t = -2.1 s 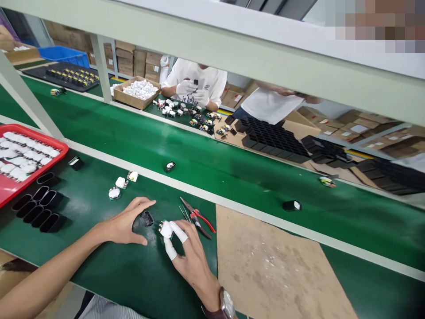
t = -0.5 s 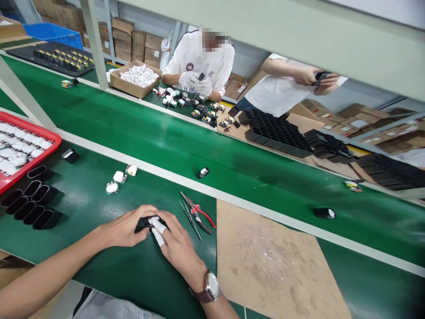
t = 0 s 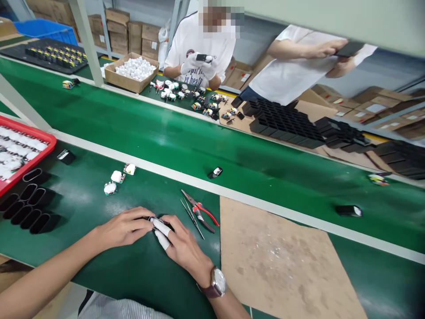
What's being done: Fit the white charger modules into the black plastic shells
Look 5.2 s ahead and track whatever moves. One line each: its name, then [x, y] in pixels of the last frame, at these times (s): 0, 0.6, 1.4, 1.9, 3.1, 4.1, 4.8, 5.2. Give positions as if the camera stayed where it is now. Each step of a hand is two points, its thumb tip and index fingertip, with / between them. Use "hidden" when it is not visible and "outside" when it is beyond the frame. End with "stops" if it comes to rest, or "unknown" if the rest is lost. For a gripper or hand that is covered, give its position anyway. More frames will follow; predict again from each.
black plastic shell: [150, 222] [161, 224] [181, 170] stops
black plastic shell: [34, 175] [34, 175] [30, 178] [28, 180] [140, 218] [134, 223] [136, 225] [134, 231]
white charger module: [129, 168] [129, 168] [129, 168] [129, 170] [163, 223] [151, 223] stops
left hand: [148, 227]/[153, 230] [146, 203]/[141, 208] [64, 150]/[63, 142] [45, 173]/[38, 180] [139, 227]/[147, 200] [140, 225]/[150, 201] [143, 226]/[152, 204] [144, 233]/[153, 204]
right hand: [160, 233]/[153, 218] [167, 231]/[162, 219] [166, 232]/[161, 222] [132, 180]/[127, 170] [168, 229]/[164, 217] [158, 231]/[153, 214] [157, 230]/[150, 211] [155, 236]/[148, 225]

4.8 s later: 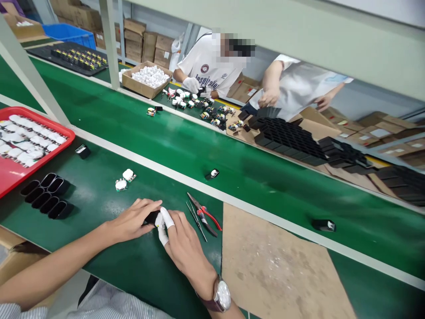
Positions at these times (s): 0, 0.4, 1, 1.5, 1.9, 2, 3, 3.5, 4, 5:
black plastic shell: [152, 217] [150, 222] [154, 220] [159, 219] [153, 188] [153, 172] [243, 187] stops
black plastic shell: [48, 181] [48, 181] [48, 181] [48, 181] [48, 181] [48, 181] [49, 182] [134, 211] [153, 212] [152, 217]
white charger module: [129, 175] [129, 175] [129, 175] [129, 175] [129, 176] [129, 176] [128, 176] [163, 220] [167, 230] [160, 222]
left hand: [151, 222]/[162, 202] [151, 229]/[163, 202] [150, 223]/[156, 226] [155, 224]/[159, 227] [151, 179]/[144, 182] [153, 170]/[146, 171] [47, 178]/[56, 174] [131, 201]/[142, 203] [151, 218]/[156, 197] [155, 224]/[164, 210]
right hand: [165, 226]/[160, 208] [163, 232]/[158, 220] [164, 227]/[157, 219] [163, 230]/[162, 217] [173, 223]/[169, 213] [174, 223]/[169, 214] [137, 185]/[127, 178] [163, 223]/[166, 216] [173, 238]/[168, 226] [166, 231]/[166, 215]

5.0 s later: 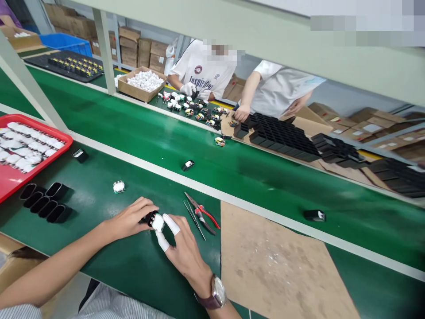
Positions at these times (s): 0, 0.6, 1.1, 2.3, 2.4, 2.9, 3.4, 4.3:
black plastic shell: [149, 218] [150, 217] [152, 219] [155, 216] [157, 217] [167, 223] [176, 191] [195, 165]
left hand: [153, 225]/[161, 210] [153, 223]/[161, 208] [154, 224]/[163, 212] [150, 224]/[156, 226] [150, 225]/[155, 226] [155, 226]/[154, 229] [153, 175]/[145, 178] [42, 225]/[24, 182]
right hand: [164, 230]/[163, 214] [162, 227]/[157, 210] [161, 228]/[156, 209] [159, 228]/[155, 216] [160, 229]/[156, 215] [170, 221]/[168, 208] [171, 221]/[167, 212] [164, 225]/[160, 213]

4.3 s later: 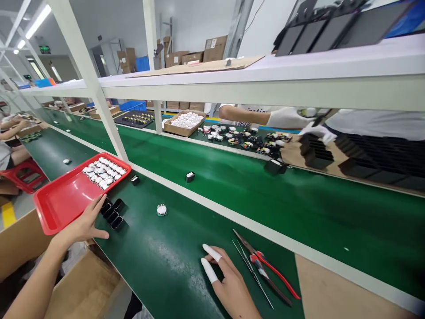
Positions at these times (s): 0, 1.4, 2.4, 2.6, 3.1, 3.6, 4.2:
black plastic shell: [119, 206] [169, 212] [194, 240] [193, 243] [192, 244] [188, 246] [196, 248]
white charger module: [161, 209] [206, 250] [212, 252] [203, 250] [200, 249] stops
left hand: [108, 228]/[105, 194] [171, 219]/[173, 208] [194, 250]/[200, 225] [193, 252]/[203, 228] [192, 253]/[203, 231] [192, 256]/[202, 232] [194, 253]/[201, 260]
right hand: [207, 261]/[203, 246] [210, 261]/[201, 242] [218, 260]/[216, 244] [213, 262]/[206, 245] [206, 260]/[198, 243] stops

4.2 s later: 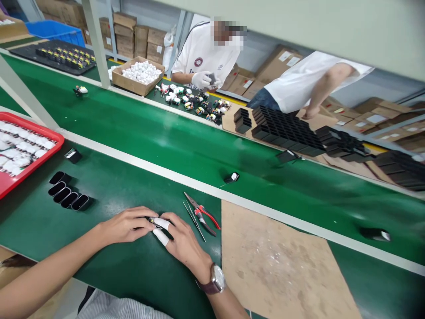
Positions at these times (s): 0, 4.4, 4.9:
black plastic shell: [152, 222] [234, 177] [234, 177]
right hand: [159, 230]/[154, 218] [158, 219]/[161, 197] [154, 212]/[157, 194]

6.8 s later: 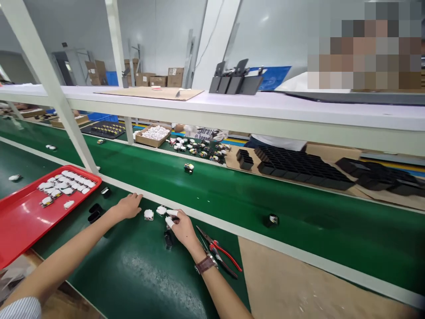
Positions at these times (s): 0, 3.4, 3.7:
left hand: [141, 208]/[145, 197] [69, 179]/[65, 179] unknown
right hand: [170, 218]/[166, 215] [173, 224]/[174, 217] [171, 222]/[173, 215]

